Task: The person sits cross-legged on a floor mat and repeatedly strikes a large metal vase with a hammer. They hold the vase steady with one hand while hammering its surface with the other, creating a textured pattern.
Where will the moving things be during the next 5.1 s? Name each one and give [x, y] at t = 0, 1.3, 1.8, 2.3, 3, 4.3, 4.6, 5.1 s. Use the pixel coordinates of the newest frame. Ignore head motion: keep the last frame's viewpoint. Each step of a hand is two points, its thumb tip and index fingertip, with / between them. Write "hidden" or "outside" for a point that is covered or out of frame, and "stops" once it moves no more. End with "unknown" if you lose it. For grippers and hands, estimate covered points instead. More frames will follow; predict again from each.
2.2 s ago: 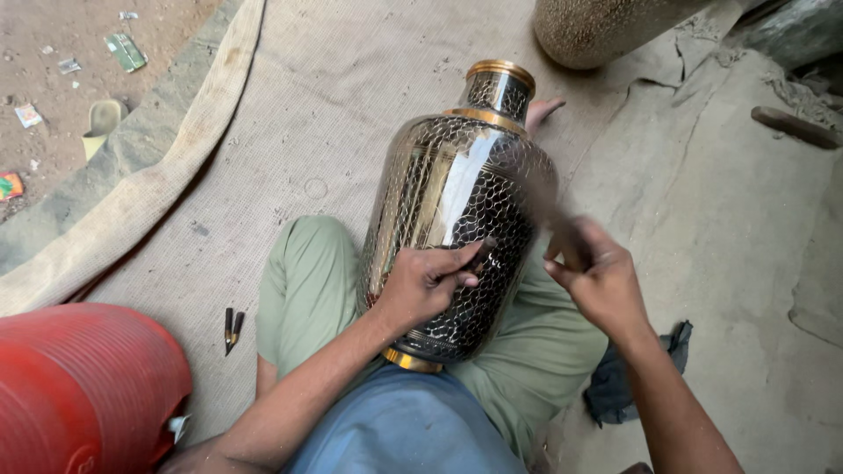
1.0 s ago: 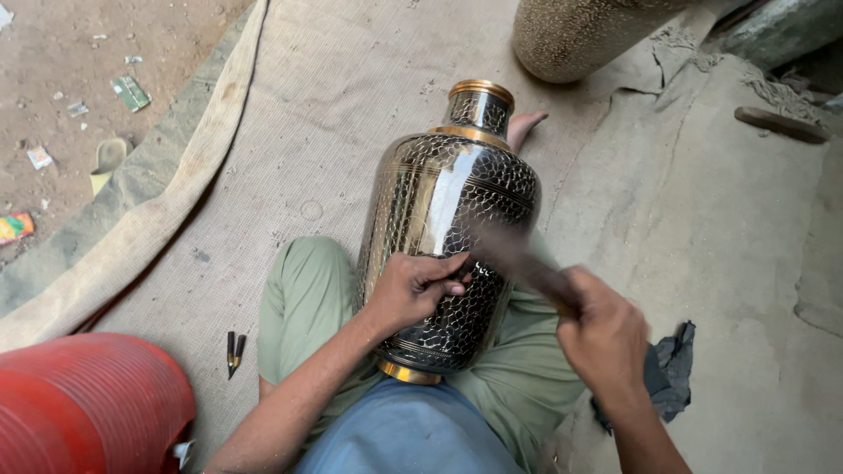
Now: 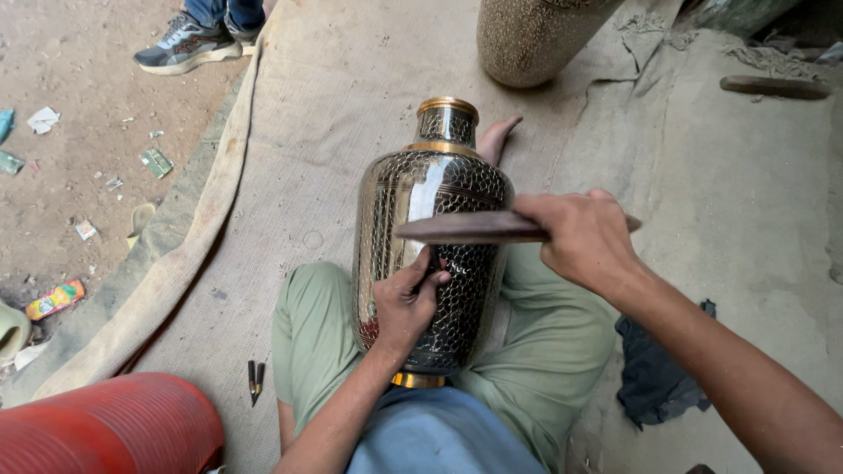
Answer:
wooden mallet stick: [507, 226] [513, 222] [513, 227] [494, 170] [494, 218] [492, 235] [539, 223] [551, 214]
small metal chisel: [433, 259] [451, 254] [446, 257] [445, 254] [442, 248] [435, 252] [449, 227] [465, 234]
left hand: [440, 269]/[434, 242] [452, 270]/[454, 242] [450, 274]/[449, 240] [447, 270]/[444, 241] [447, 265]/[443, 234] [440, 267]/[441, 245] [453, 255]/[457, 223] [461, 259]/[470, 226]
right hand: [538, 230]/[520, 200] [557, 257]/[536, 234] [570, 255]/[553, 232] [541, 217]/[516, 195] [534, 220]/[508, 190] [542, 260]/[530, 235] [541, 270]/[557, 249] [524, 253]/[539, 225]

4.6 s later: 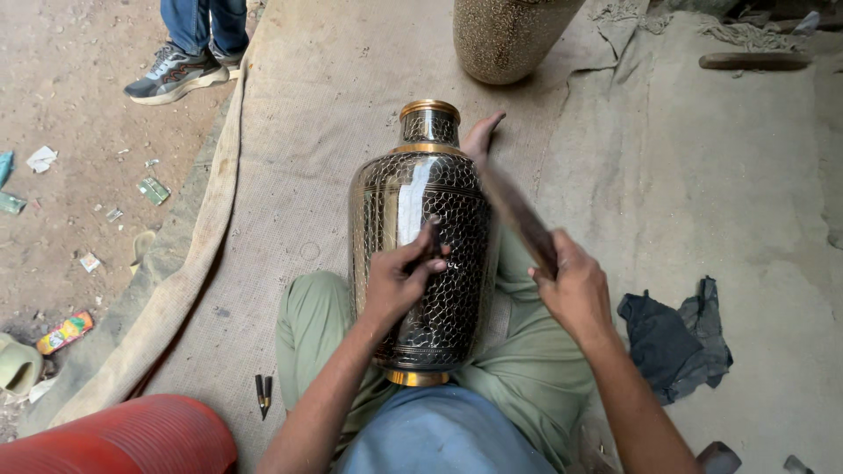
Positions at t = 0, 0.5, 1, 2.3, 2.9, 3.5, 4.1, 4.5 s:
wooden mallet stick: [522, 221] [533, 210] [542, 174] [497, 232] [533, 216] [539, 211] [530, 236] [551, 166]
small metal chisel: [433, 234] [450, 239] [452, 241] [457, 244] [461, 244] [465, 242] [468, 245] [446, 237]
left hand: [441, 261]/[441, 230] [449, 264]/[454, 231] [449, 264]/[454, 230] [452, 267]/[460, 240] [452, 269]/[466, 236] [454, 269]/[467, 237] [459, 268]/[470, 238] [447, 260]/[448, 227]
right hand: [529, 267]/[542, 245] [511, 252]/[523, 223] [512, 240]/[517, 214] [522, 264]/[524, 237] [519, 261]/[516, 240] [516, 269]/[520, 246] [541, 275]/[539, 261] [521, 226]/[528, 193]

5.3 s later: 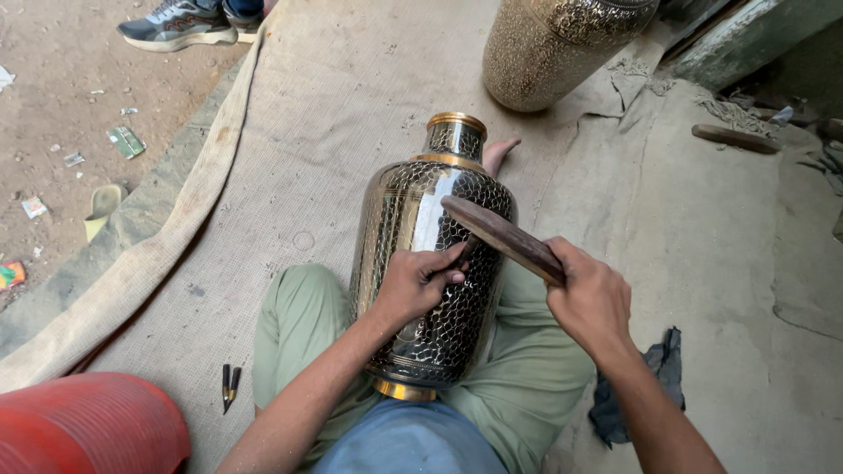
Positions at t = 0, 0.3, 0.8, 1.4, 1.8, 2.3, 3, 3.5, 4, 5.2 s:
wooden mallet stick: [508, 242] [525, 271] [546, 260] [582, 244] [559, 252] [526, 278] [540, 208] [511, 239] [493, 240] [502, 227]
small metal chisel: [465, 253] [462, 263] [468, 272] [472, 275] [474, 275] [473, 276] [455, 260] [454, 260] [442, 264] [421, 264]
left hand: [458, 273]/[469, 239] [457, 288]/[468, 259] [455, 297]/[473, 266] [458, 299]/[475, 267] [457, 297]/[475, 268] [457, 292]/[475, 263] [450, 287]/[459, 252] [447, 288]/[457, 254] [439, 288]/[446, 260] [419, 289]/[429, 262]
right hand: [549, 279]/[547, 256] [551, 309]/[547, 285] [538, 305]/[536, 271] [522, 290]/[532, 266] [525, 301]/[529, 278] [542, 322]/[540, 302] [516, 263]/[523, 228] [520, 269]/[512, 247] [515, 277]/[512, 256] [498, 262]/[496, 230]

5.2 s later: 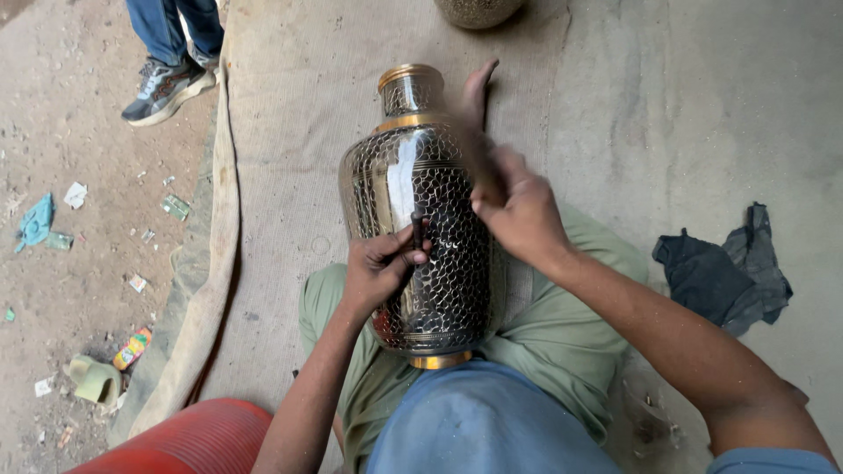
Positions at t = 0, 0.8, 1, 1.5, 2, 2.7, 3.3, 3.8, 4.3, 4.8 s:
wooden mallet stick: [479, 165] [473, 199] [508, 122] [467, 193] [483, 184] [476, 125] [477, 146] [468, 174] [486, 156] [482, 108]
small metal chisel: [418, 230] [416, 220] [416, 218] [419, 223] [422, 223] [421, 210] [427, 205] stops
left hand: [424, 254]/[425, 225] [425, 241]/[424, 210] [426, 239]/[427, 213] [427, 238]/[427, 208] [429, 237]/[432, 211] [432, 230]/[420, 197] [436, 228]/[430, 198] [440, 228]/[432, 192] [440, 223]/[429, 189] [441, 219]/[427, 189]
right hand: [489, 202]/[473, 171] [512, 229]/[505, 195] [484, 192]/[492, 148] [498, 206]/[479, 175] [528, 225]/[518, 196] [489, 178]/[478, 138] [501, 186]/[483, 156] [515, 190]/[502, 170] [532, 186]/[523, 167] [501, 149]/[485, 117]

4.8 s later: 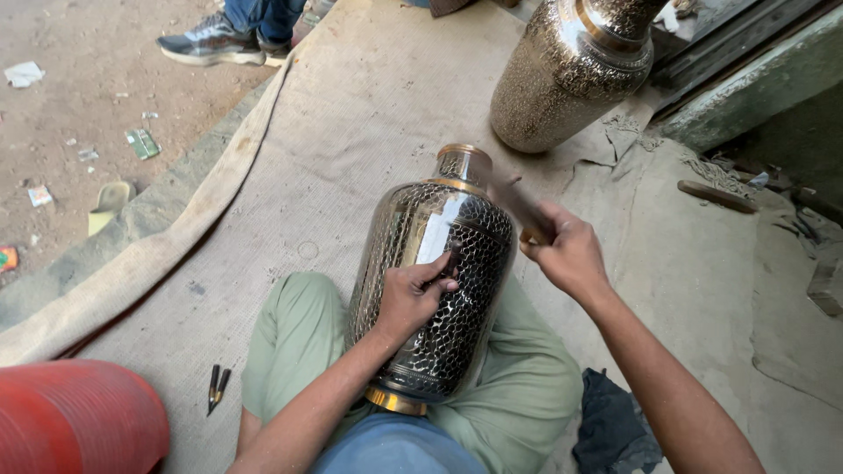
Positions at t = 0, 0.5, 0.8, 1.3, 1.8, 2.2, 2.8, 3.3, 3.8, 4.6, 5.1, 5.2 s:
wooden mallet stick: [523, 211] [531, 198] [480, 239] [478, 239] [496, 244] [545, 203] [491, 234] [513, 231] [556, 210] [511, 246] [556, 209] [597, 218]
small metal chisel: [450, 262] [456, 259] [455, 263] [458, 264] [461, 262] [467, 258] [469, 258] [467, 256] [465, 257] [466, 256] [477, 255] [477, 254]
left hand: [453, 280]/[455, 250] [454, 281]/[459, 250] [456, 282]/[460, 251] [460, 283]/[462, 252] [459, 283]/[464, 253] [462, 279]/[470, 248] [462, 280]/[471, 250] [462, 279]/[469, 248] [459, 280]/[467, 246] [465, 274]/[473, 247] stops
right hand: [523, 247]/[522, 218] [525, 259]/[520, 231] [518, 258]/[515, 227] [520, 256]/[515, 227] [519, 263]/[514, 233] [520, 258]/[530, 226] [525, 266]/[524, 237] [526, 272]/[524, 248] [542, 265]/[551, 233] [546, 269]/[541, 242] [552, 253]/[563, 224] [541, 252]/[560, 226]

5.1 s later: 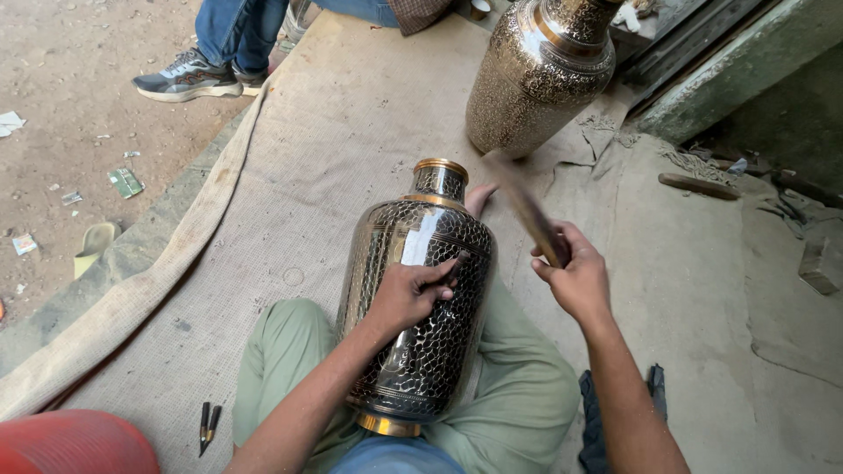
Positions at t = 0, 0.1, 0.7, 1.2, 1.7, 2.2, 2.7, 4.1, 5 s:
wooden mallet stick: [529, 215] [571, 221] [485, 247] [524, 251] [518, 305] [482, 387] [489, 391] [520, 349] [535, 346]
small metal chisel: [456, 267] [456, 267] [457, 265] [457, 266] [465, 282] [357, 303] [451, 359] [451, 364] [453, 366]
left hand: [450, 290]/[458, 258] [450, 290]/[457, 259] [451, 291]/[459, 261] [450, 290]/[458, 261] [445, 293]/[463, 270] [366, 334]/[362, 298] [429, 379]/[458, 350] [418, 378]/[454, 357] [424, 381]/[459, 359]
right hand: [531, 259]/[539, 229] [520, 259]/[535, 232] [510, 281]/[511, 255] [529, 304]/[530, 278] [545, 354]/[544, 323] [474, 422]/[499, 399] [476, 431]/[497, 407] [513, 386]/[523, 361] [504, 388]/[514, 361]

